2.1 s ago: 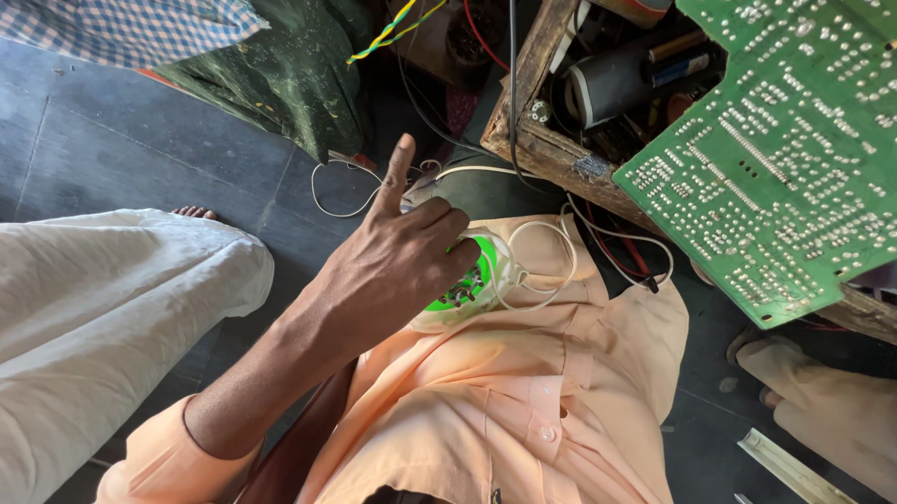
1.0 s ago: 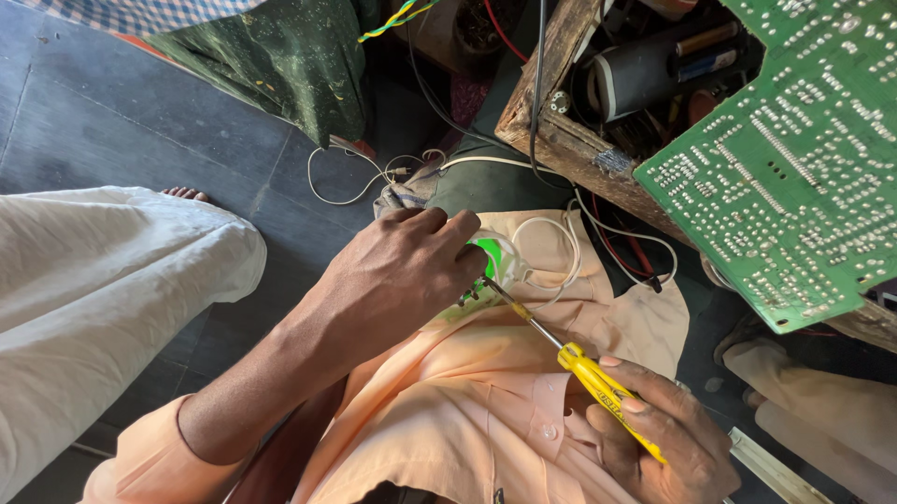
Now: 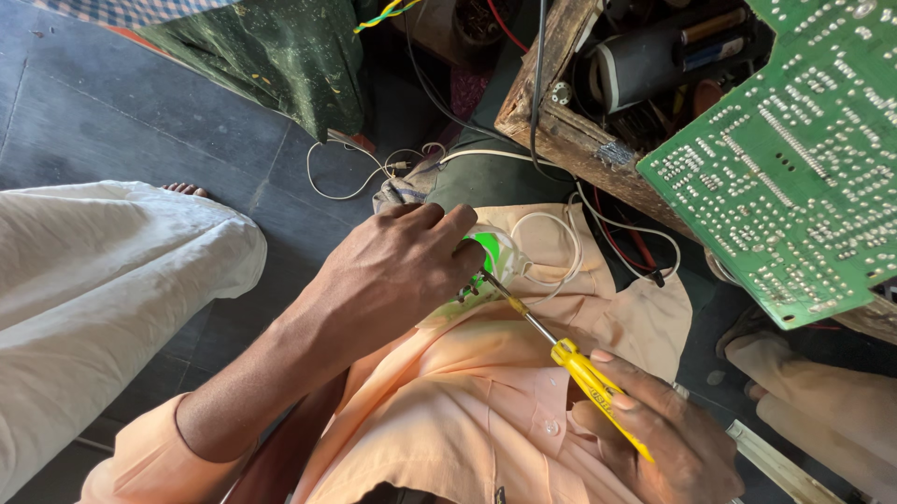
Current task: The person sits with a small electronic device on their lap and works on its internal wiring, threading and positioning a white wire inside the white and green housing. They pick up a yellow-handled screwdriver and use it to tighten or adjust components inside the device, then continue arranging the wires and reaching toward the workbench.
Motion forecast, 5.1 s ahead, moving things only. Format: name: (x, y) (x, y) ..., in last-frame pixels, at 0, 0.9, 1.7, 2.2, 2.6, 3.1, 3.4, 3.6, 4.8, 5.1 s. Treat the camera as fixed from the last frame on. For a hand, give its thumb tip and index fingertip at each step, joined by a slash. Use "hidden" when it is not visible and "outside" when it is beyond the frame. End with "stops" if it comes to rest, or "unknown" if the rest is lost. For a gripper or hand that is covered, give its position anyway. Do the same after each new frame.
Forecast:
yellow-handled screwdriver: (566, 354) (554, 343) (554, 343) (561, 355) (564, 354) (539, 357) (532, 345) (539, 337) (510, 289) (480, 269)
round white and green device: (465, 270) (461, 271) (462, 272) (453, 268) (457, 269) (459, 270) (446, 273) (445, 273) (440, 274) (436, 272)
white wire: (544, 214) (545, 214) (544, 214) (530, 215) stops
left hand: (454, 272)/(458, 256) (444, 267)/(450, 254) (452, 272)/(456, 258) (440, 271)/(449, 257) (443, 272)/(448, 258) (446, 271)/(450, 259) (426, 260)/(441, 248) (422, 259)/(440, 244) (414, 261)/(433, 246) (409, 260)/(433, 242)
right hand: (576, 400)/(614, 385) (568, 385)/(579, 349) (583, 380)/(580, 358) (588, 400)/(591, 380) (581, 389)/(593, 367) (544, 401)/(549, 378) (560, 389)/(565, 366) (549, 377)/(570, 336) (490, 292)/(487, 266) (501, 299)/(488, 266)

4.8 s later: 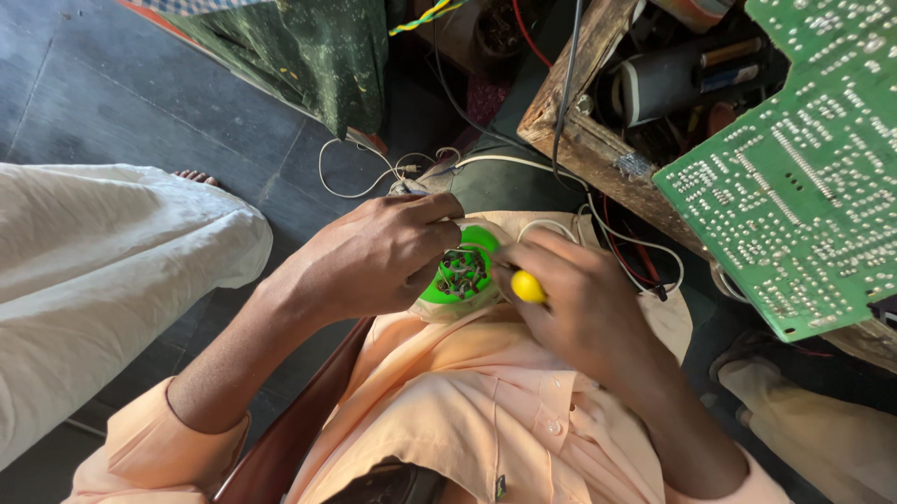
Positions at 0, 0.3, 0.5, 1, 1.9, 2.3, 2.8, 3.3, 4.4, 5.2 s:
yellow-handled screwdriver: (527, 286) (493, 268) (497, 276) (510, 279) (514, 268) (516, 288) (506, 294) (508, 291) (534, 265) (535, 279)
round white and green device: (458, 269) (452, 268) (449, 267) (442, 277) (448, 274) (459, 274) (460, 266) (458, 273) (467, 276) (465, 281)
white wire: (547, 221) (542, 219) (542, 212) (538, 210) (536, 201) (543, 201) (547, 200) (549, 214) (545, 196) (540, 198)
left hand: (434, 254)/(453, 241) (429, 253)/(453, 238) (434, 261)/(453, 238) (460, 283)/(457, 259) (450, 265)/(445, 253) (464, 243)/(462, 231) (449, 261)/(452, 245) (459, 253)/(458, 239) (462, 269)/(454, 257) (469, 269)/(466, 251)
right hand: (507, 288)/(506, 262) (512, 298)/(502, 266) (485, 292)/(484, 265) (489, 288)/(486, 263) (489, 268)/(482, 246) (481, 284)/(491, 256) (469, 298)/(481, 236) (476, 302)/(477, 244) (492, 267)/(491, 243) (503, 288)/(489, 254)

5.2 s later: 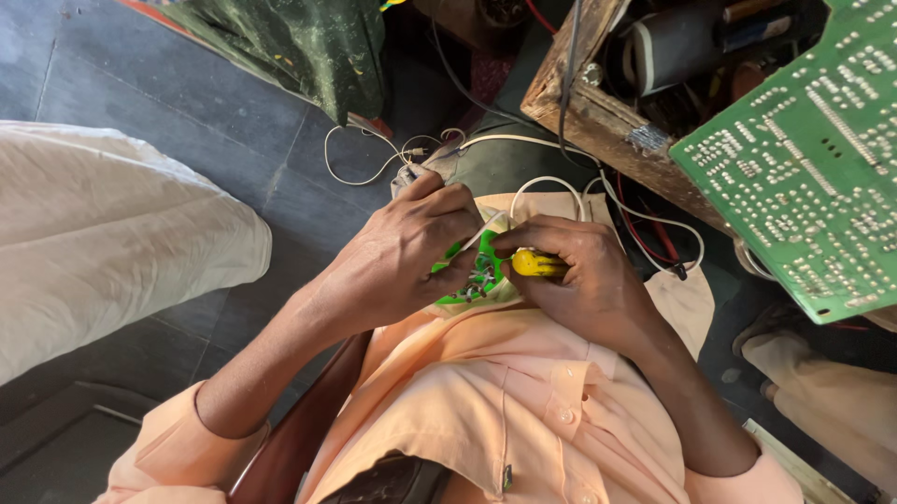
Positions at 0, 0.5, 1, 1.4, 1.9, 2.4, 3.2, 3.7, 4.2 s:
yellow-handled screwdriver: (544, 265) (539, 285) (534, 274) stops
round white and green device: (471, 270) (466, 271) (462, 268) stops
left hand: (473, 258)/(470, 239) (464, 258)/(468, 240) (453, 255)/(461, 232) (442, 253)/(453, 235) (434, 252)/(442, 239) (437, 254)/(446, 239) (437, 255)/(453, 233) (438, 267)/(455, 238) (450, 260)/(465, 237)
right hand: (511, 276)/(495, 241) (496, 294)/(488, 250) (503, 284)/(480, 252) stops

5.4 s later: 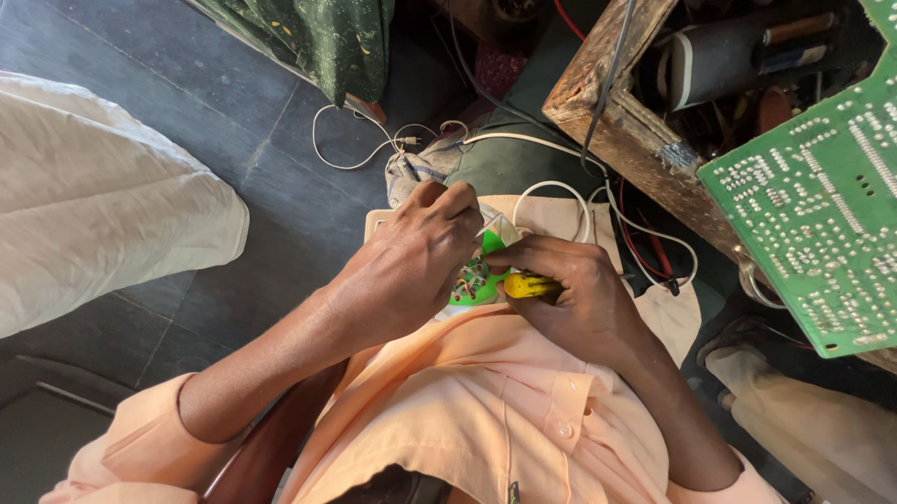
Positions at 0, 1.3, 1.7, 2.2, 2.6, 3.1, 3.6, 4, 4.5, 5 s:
yellow-handled screwdriver: (537, 286) (535, 404) (516, 384) (514, 381) (500, 384) (499, 373) (496, 377) (501, 371) (495, 340) (499, 307)
white wire: (552, 183) (547, 188) (540, 188) (537, 188) (540, 188) (540, 188) (543, 188) (535, 190) (527, 191) (526, 190)
left hand: (456, 262)/(473, 249) (450, 278)/(458, 272) (443, 272)/(455, 258) (448, 272)/(455, 254) (451, 270)/(455, 254) (451, 272)/(469, 251) (459, 270)/(465, 254) (467, 268)/(461, 261) (466, 256)/(466, 248) (460, 259)/(468, 241)
right hand: (510, 295)/(492, 256) (602, 454)/(582, 410) (512, 450)/(546, 443) (526, 429)/(544, 445) (486, 424)/(536, 397) (503, 461)/(501, 406) (490, 446)/(519, 382) (496, 388)/(510, 402) (478, 346)/(506, 308) (492, 312)/(501, 278)

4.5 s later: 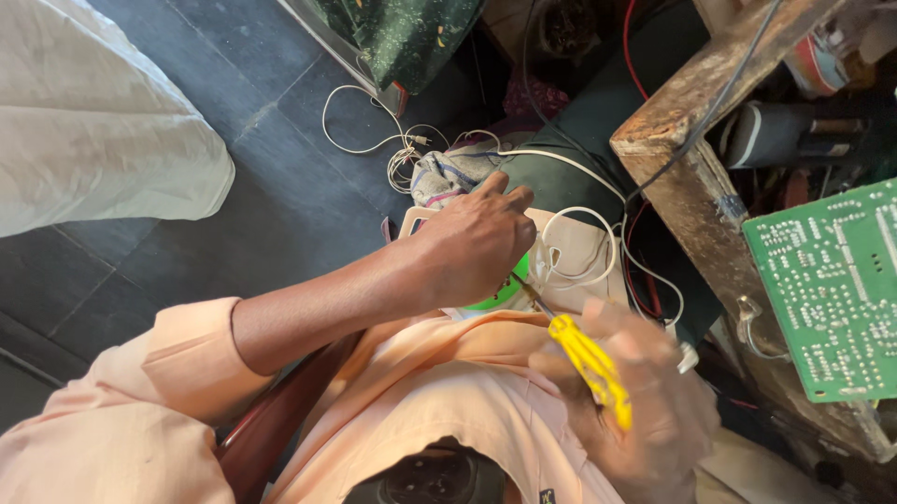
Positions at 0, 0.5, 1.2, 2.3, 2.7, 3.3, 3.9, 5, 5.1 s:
yellow-handled screwdriver: (569, 336) (566, 308) (568, 303) (559, 307) (562, 301) (563, 296) (570, 298) outside outside
round white and green device: (488, 273) (481, 272) (480, 272) (476, 271) (475, 271) (473, 273) (475, 271) (532, 275) (525, 272)
white wire: (577, 210) (573, 209) (574, 210) (569, 209) (568, 209) (568, 208) (578, 209) (646, 234) (642, 234)
left hand: (505, 259)/(503, 251) (494, 261)/(503, 245) (495, 263)/(508, 241) (497, 264)/(500, 233) (493, 260)/(499, 229) (497, 260)/(491, 234) (496, 256)/(491, 237) (527, 249)/(540, 216) (538, 249)/(534, 217)
right hand: (536, 342)/(603, 306) (556, 312)/(576, 281) (560, 314)/(614, 258) (548, 307)/(566, 277) (559, 308)/(602, 281) (561, 304)/(614, 276) (560, 305)/(617, 285) unknown

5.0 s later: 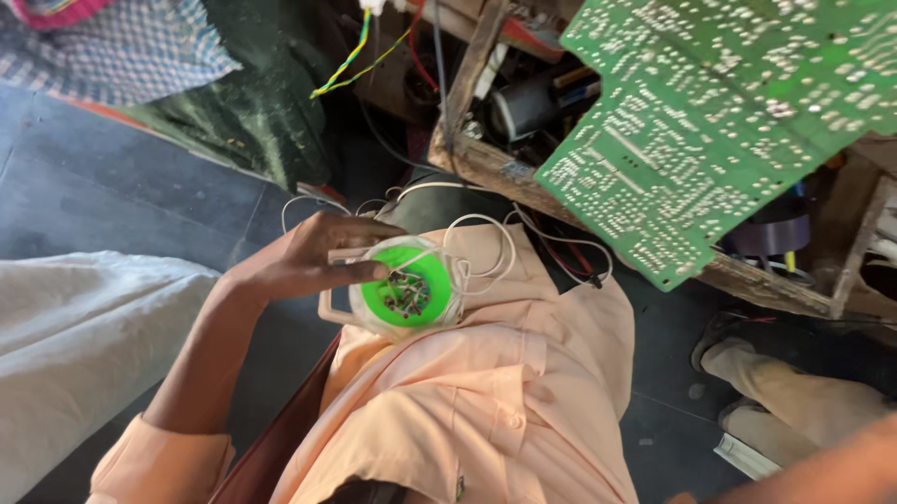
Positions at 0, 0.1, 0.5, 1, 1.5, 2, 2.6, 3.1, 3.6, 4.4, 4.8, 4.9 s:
yellow-handled screwdriver: outside outside (892, 293) (803, 249) stops
round white and green device: (406, 287) (404, 287) (424, 288) (418, 290) (401, 291) (402, 296) (399, 292) (422, 278) (403, 261) (403, 274) stops
white wire: (479, 217) (484, 218) (510, 222) (477, 221) (432, 238) (426, 239) (408, 241) (439, 237) (441, 238) (453, 281) (438, 271) (440, 271)
left hand: (383, 270)/(398, 240) (396, 266)/(399, 242) (425, 250)/(420, 229) (393, 266)/(404, 258) (381, 289)/(376, 279) (392, 283)/(384, 278) (399, 267)/(385, 255) (392, 292)/(403, 261) (376, 249)/(390, 228) (405, 248)/(400, 240) stops

